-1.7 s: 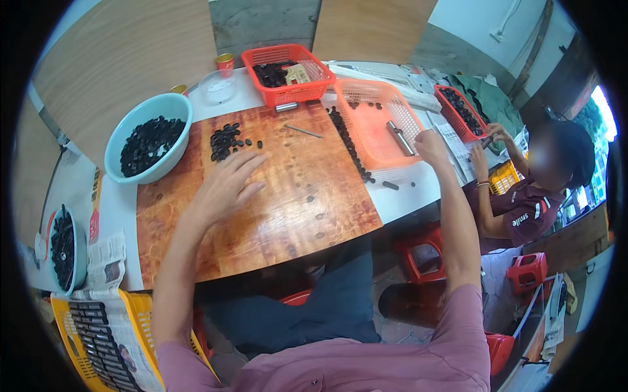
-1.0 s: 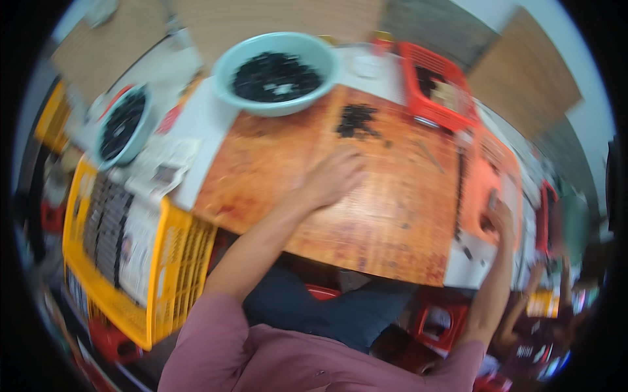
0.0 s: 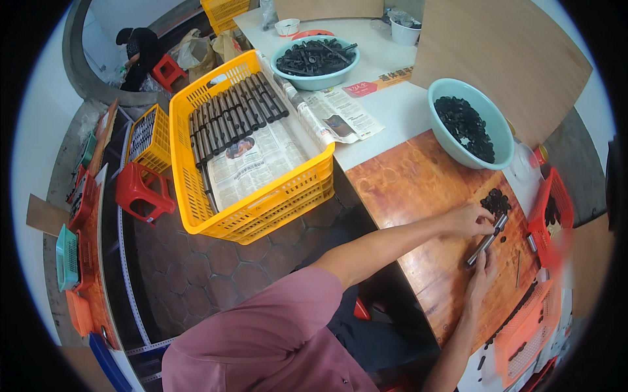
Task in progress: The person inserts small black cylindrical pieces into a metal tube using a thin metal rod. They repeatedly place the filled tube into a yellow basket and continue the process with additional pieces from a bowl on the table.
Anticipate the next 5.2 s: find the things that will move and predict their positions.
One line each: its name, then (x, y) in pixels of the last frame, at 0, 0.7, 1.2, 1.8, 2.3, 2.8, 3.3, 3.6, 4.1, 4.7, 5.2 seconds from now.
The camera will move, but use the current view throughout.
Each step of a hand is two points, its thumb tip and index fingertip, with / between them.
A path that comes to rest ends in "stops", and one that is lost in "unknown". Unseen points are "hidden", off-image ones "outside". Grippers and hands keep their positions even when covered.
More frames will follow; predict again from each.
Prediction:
silver metal tube with black end: (487, 241) (482, 244) (479, 245) (479, 244) (477, 242) (474, 216) (474, 222) (475, 224) (476, 234) (478, 243) (478, 243)
small black oval piece: (503, 239) (503, 239) (503, 239) (503, 239) (503, 239) (505, 237) (484, 252) (487, 251) (487, 251) (493, 238) (493, 239)
left hand: (491, 228)/(491, 222) (485, 235)/(497, 226) (482, 238)/(491, 229) (482, 236)/(492, 226) (484, 229)/(489, 224) (481, 205)/(485, 207) (482, 211)/(487, 212) (482, 215)/(488, 215) (482, 225)/(488, 226) (485, 237)/(492, 236) (484, 238)/(492, 235)
right hand: (481, 251)/(481, 243) (472, 260)/(483, 245) (469, 256)/(480, 245) (470, 255)/(479, 245) (467, 255)/(477, 244) (502, 247)/(508, 240) (488, 249)/(489, 247) (483, 254)/(488, 253) (483, 255)/(490, 253) (486, 246)/(495, 241) (486, 245)/(494, 242)

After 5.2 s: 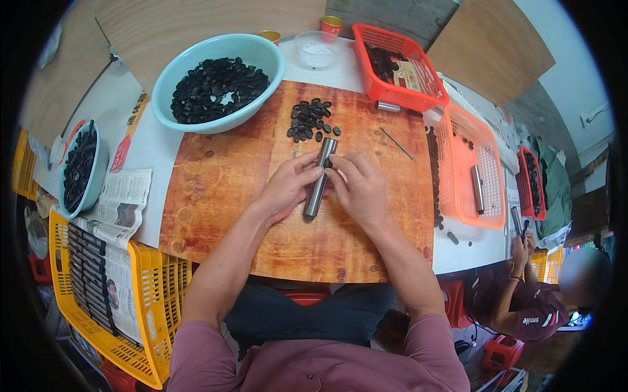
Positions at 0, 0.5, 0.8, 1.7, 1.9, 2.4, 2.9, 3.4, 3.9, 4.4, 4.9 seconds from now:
silver metal tube with black end: (320, 178) (313, 187) (318, 196) (324, 188) (323, 186) (314, 171) (304, 178) (308, 181) (309, 183) stops
left hand: (321, 166)/(331, 151) (319, 164)/(331, 170) (325, 168)/(336, 181) (331, 171)/(342, 180) (331, 173)/(341, 180) (321, 175)/(319, 160) (306, 189)/(310, 168) (311, 191)/(315, 170) (311, 194)/(315, 177) (318, 196)/(316, 183) (317, 194)/(315, 181)
right hand: (331, 171)/(335, 160) (335, 160)/(337, 147) (335, 161)/(331, 155) (347, 155)/(346, 141) (348, 154)/(348, 139) (345, 155)/(339, 144) (330, 175)/(326, 163) (335, 181)/(333, 171) (332, 176)/(332, 173) (312, 144)/(321, 153) (314, 146)/(318, 152)

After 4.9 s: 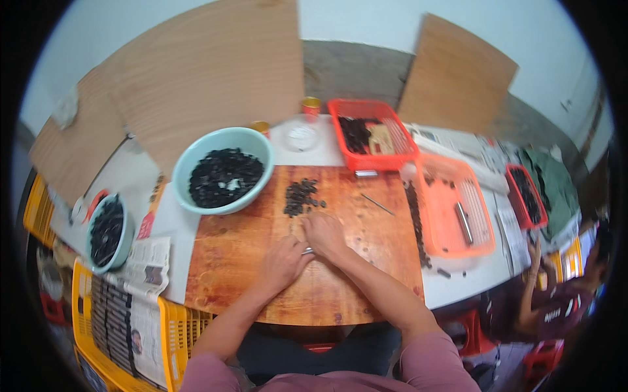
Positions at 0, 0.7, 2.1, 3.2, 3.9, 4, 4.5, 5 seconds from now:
silver metal tube with black end: (305, 252) (304, 256) (119, 375) (165, 369) (147, 381) stops
left hand: (312, 257)/(308, 247) (312, 263)/(307, 254) (117, 368)/(109, 367) (167, 362)/(152, 347) (143, 374)/(137, 369) (143, 374)/(138, 369) (167, 385)/(159, 378) (165, 388)/(164, 386)
right hand: (305, 219)/(310, 223) (310, 220)/(314, 226) (324, 199)/(329, 211) (327, 196)/(333, 202) (329, 196)/(337, 198) (327, 197)/(334, 199) stops

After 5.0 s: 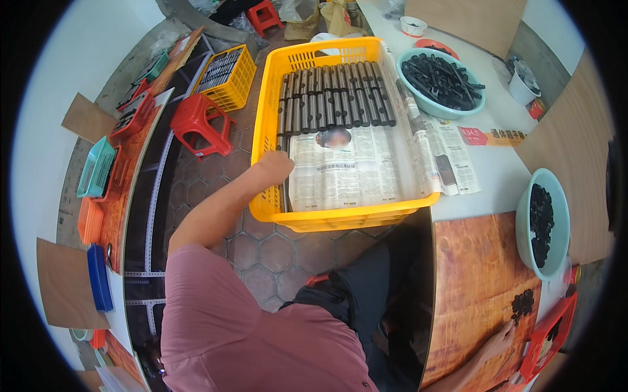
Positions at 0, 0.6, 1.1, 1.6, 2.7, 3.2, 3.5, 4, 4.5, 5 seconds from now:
left hand: (282, 171)/(283, 168) (280, 162)/(284, 159) (278, 131)/(283, 130) (287, 160)/(286, 160) (338, 152)/(342, 145) (476, 307)/(483, 301) (485, 308)/(488, 302) (508, 287)/(505, 281) stops
right hand: (512, 321)/(506, 323) (512, 321)/(507, 323) (513, 322)/(509, 322) (510, 321)/(507, 321) (511, 319)/(501, 327) (512, 318)/(503, 324) (507, 318)/(497, 324) (508, 316)/(507, 314) outside outside

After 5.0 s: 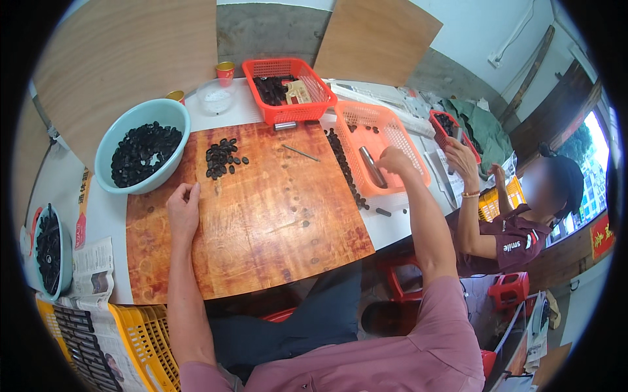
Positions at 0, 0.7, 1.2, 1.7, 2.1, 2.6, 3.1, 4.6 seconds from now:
silver metal tube with black end: (373, 168) (294, 171) (233, 194) (228, 184) (197, 178) (200, 183) (208, 185) (220, 190)
small black oval piece: (245, 161) (245, 161) (245, 161) (245, 161) (245, 161) (249, 159) (253, 172) hidden
left hand: (197, 184)/(196, 193) (202, 182)/(201, 184) (240, 178)/(247, 167) (242, 180)/(246, 167) (208, 168)/(217, 161) (211, 169)/(223, 164) (226, 173)/(234, 165) (233, 178)/(244, 178)
right hand: (379, 164)/(385, 164) (300, 168)/(293, 165) (243, 191)/(238, 187) (247, 191)/(244, 190) (260, 180)/(260, 183) (257, 164)/(252, 156) (260, 175)/(260, 169) (247, 173)/(246, 163)

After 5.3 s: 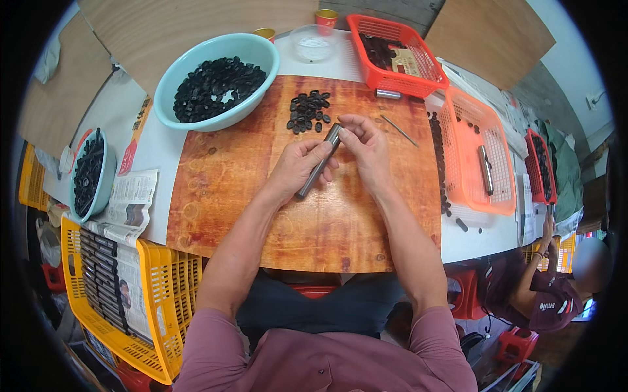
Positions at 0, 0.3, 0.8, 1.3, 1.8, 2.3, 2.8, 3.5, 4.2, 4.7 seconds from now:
silver metal tube with black end: (319, 162) (323, 151) (308, 164) (303, 170) (302, 173) (302, 172) (294, 179) (300, 183) (262, 189) (119, 274)
left hand: (327, 144)/(335, 153) (328, 148)/(335, 151) (314, 171)/(316, 154) (306, 179)/(311, 158) (309, 183)/(310, 164) (309, 182)/(309, 167) (309, 185)/(302, 173) (308, 190)/(303, 178) (257, 167)/(271, 173) (117, 269)/(115, 266)
right hand: (341, 131)/(340, 118) (342, 131)/(341, 116) (332, 146)/(326, 141) (326, 164)/(322, 157) (331, 171)/(326, 162) (301, 136)/(308, 146) (301, 139)/(308, 146) (303, 143)/(311, 142) (329, 119)/(321, 126) (330, 114)/(326, 126)

